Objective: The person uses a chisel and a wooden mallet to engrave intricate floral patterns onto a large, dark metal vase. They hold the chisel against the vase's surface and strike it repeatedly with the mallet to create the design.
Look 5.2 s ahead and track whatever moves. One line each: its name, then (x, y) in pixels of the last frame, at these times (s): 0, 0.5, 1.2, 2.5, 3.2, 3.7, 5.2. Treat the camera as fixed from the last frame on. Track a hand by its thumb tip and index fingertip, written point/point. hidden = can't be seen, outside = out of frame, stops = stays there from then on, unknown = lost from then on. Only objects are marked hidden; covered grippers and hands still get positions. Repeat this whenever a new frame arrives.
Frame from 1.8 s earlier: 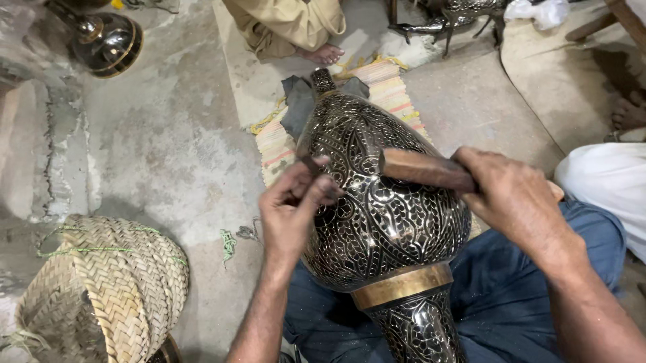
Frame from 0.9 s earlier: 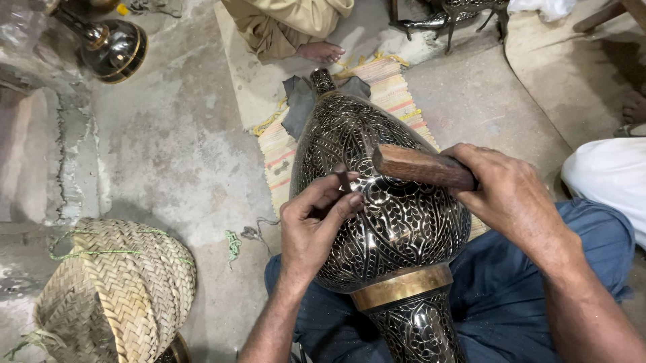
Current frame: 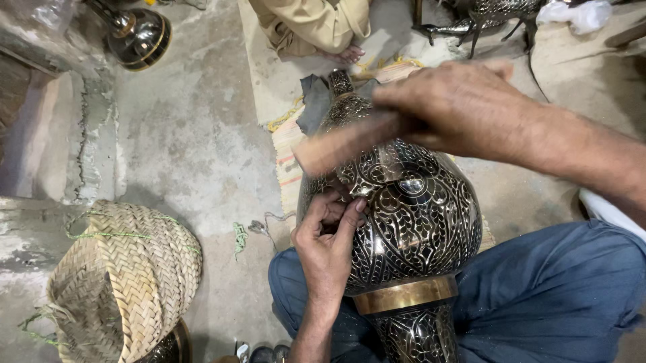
wooden mallet stick: (404, 117) (417, 119) (465, 182) (444, 153) (429, 165) stops
small metal chisel: (342, 193) (352, 187) (312, 234) (346, 227) (348, 229) hidden hidden
left hand: (357, 205)/(347, 192) (365, 208)/(354, 193) (327, 238)/(323, 236) (363, 232)/(358, 224) (364, 233)/(355, 219) (366, 235)/(358, 220) (364, 247)/(355, 242)
right hand: (407, 138)/(388, 110) (427, 149)/(421, 123) (457, 198)/(458, 169) (429, 175)/(415, 133) (429, 182)/(408, 142) (426, 184)/(406, 141) (424, 181)/(395, 145)

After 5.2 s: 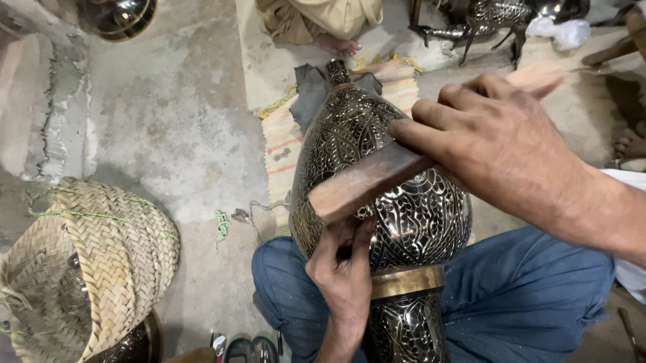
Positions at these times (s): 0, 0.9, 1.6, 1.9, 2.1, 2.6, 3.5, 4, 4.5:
wooden mallet stick: (434, 144) (425, 159) (428, 167) (425, 170) (436, 172) (424, 186) (421, 187) (430, 188) (429, 195)
left hand: (366, 225)/(358, 220) (363, 227)/(356, 217) (360, 244)/(353, 238) (361, 243)/(345, 237) (363, 243)/(358, 239) (364, 244)/(355, 235) (361, 250)/(353, 238) (358, 256)/(350, 242) (358, 257)/(349, 246)
right hand: (430, 161)/(407, 124) (424, 184)/(412, 141) (420, 183)/(399, 148) (417, 180)/(402, 145) (441, 178)/(409, 150) (423, 189)/(405, 158) (421, 198)/(400, 176) (421, 191)/(407, 169) (423, 201)/(402, 178)

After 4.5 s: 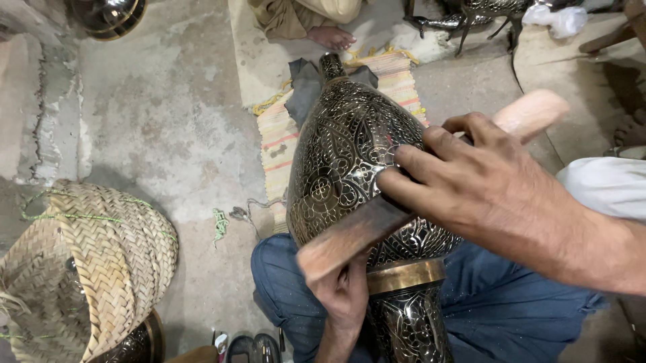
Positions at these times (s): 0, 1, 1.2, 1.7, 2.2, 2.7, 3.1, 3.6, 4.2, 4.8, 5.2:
wooden mallet stick: (429, 186) (426, 188) (430, 188) (422, 191) (448, 187) (391, 210) (396, 221) (398, 215) (428, 196) (404, 217) (425, 204)
left hand: (357, 250)/(348, 239) (351, 254)/(335, 243) (350, 253)/(336, 244) (354, 254)/(345, 244) (353, 253)/(345, 247) (356, 257)/(346, 250) (355, 259)/(345, 251) (355, 260)/(343, 252) (356, 261)/(342, 254) (355, 263)/(340, 256) (353, 264)/(337, 257)
right hand: (423, 191)/(401, 169) (402, 175)/(394, 173) (401, 183)/(391, 177) (398, 182)/(395, 176) (394, 195)/(395, 173) (404, 198)/(384, 183) (383, 215)/(388, 196) (399, 210)/(387, 184) (384, 199)/(389, 190) (378, 214)/(391, 195) (386, 201)/(401, 199)

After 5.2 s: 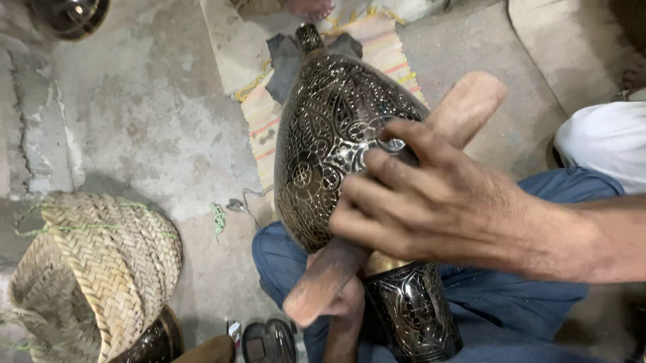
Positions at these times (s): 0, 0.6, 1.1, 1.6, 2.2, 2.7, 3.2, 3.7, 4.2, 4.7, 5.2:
wooden mallet stick: (394, 200) (370, 235) (364, 241) (370, 235) (384, 222) (384, 246) (391, 245) (385, 255) (403, 243) (401, 264) (375, 328)
left hand: (344, 258)/(326, 252) (342, 259)/(323, 254) (339, 262)/(320, 258) (341, 267)/(321, 265) (338, 255)/(320, 257) (330, 265)/(320, 251) (334, 264)/(321, 250) (333, 264)/(320, 249) (339, 261)/(329, 243) (326, 266)/(347, 253) (342, 276)/(353, 253)
right hand: (354, 201)/(367, 198) (345, 223)/(354, 220) (344, 232)/(357, 216) (342, 230)/(353, 213) (354, 222)/(368, 217) (358, 240)/(357, 236) (353, 235)/(361, 243) (358, 246)/(369, 247) (381, 226)/(373, 240) (368, 252)/(373, 255) (368, 346)/(347, 292)

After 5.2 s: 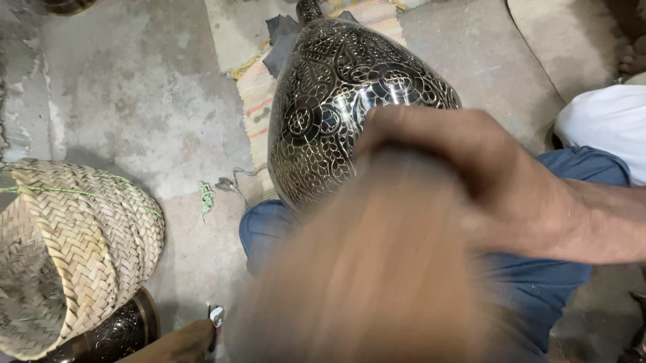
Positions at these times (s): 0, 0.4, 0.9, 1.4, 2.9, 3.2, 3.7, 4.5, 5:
wooden mallet stick: (394, 207) (363, 205) (405, 175) (415, 121) (472, 204) (472, 194) (477, 173) (473, 116) (490, 113)
small metal chisel: hidden hidden hidden (286, 233) (224, 218) (292, 258) (357, 212) hidden hidden
large dark engraved metal vase: (363, 149) (363, 149) (363, 149) (379, 147) (378, 162) (382, 173) (390, 182) stops
left hand: (342, 229)/(354, 210) (337, 227)/(339, 207) (346, 224)/(345, 205) (301, 222)/(290, 218) (244, 210)/(228, 203) (305, 245)/(290, 234) (376, 211)/(353, 193) (371, 202)/(361, 196) (371, 203)/(357, 195)
right hand: (386, 225)/(365, 173) (361, 185)/(362, 166) (386, 158)/(378, 167) (382, 176)/(411, 89) (464, 227)/(454, 167) (458, 220)/(448, 168) (456, 195)/(460, 154) (471, 116)/(439, 78) (470, 126)/(464, 91)

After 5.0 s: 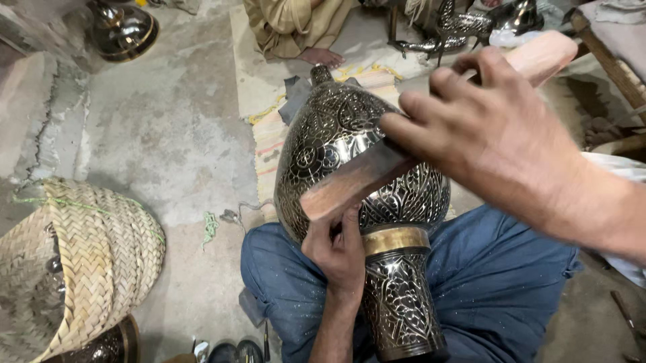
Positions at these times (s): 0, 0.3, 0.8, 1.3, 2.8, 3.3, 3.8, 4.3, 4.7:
wooden mallet stick: (429, 131) (424, 137) (406, 144) (436, 137) (430, 148) (429, 155) (429, 164) (446, 178) (455, 174)
left hand: (351, 204)/(340, 198) (350, 202)/(341, 198) (351, 203)/(340, 192) (353, 203)/(342, 192) (354, 210)/(350, 199) (355, 208)/(351, 200) (358, 216)/(352, 206) (363, 218)/(362, 203) (361, 217)/(356, 204)
right hand: (418, 141)/(411, 114) (408, 154)/(412, 120) (408, 161)/(398, 113) (430, 139)/(420, 112) (429, 153)/(421, 126) (423, 163)/(418, 130) (426, 177)/(416, 138) (446, 185)/(442, 153) (444, 174)/(446, 153)

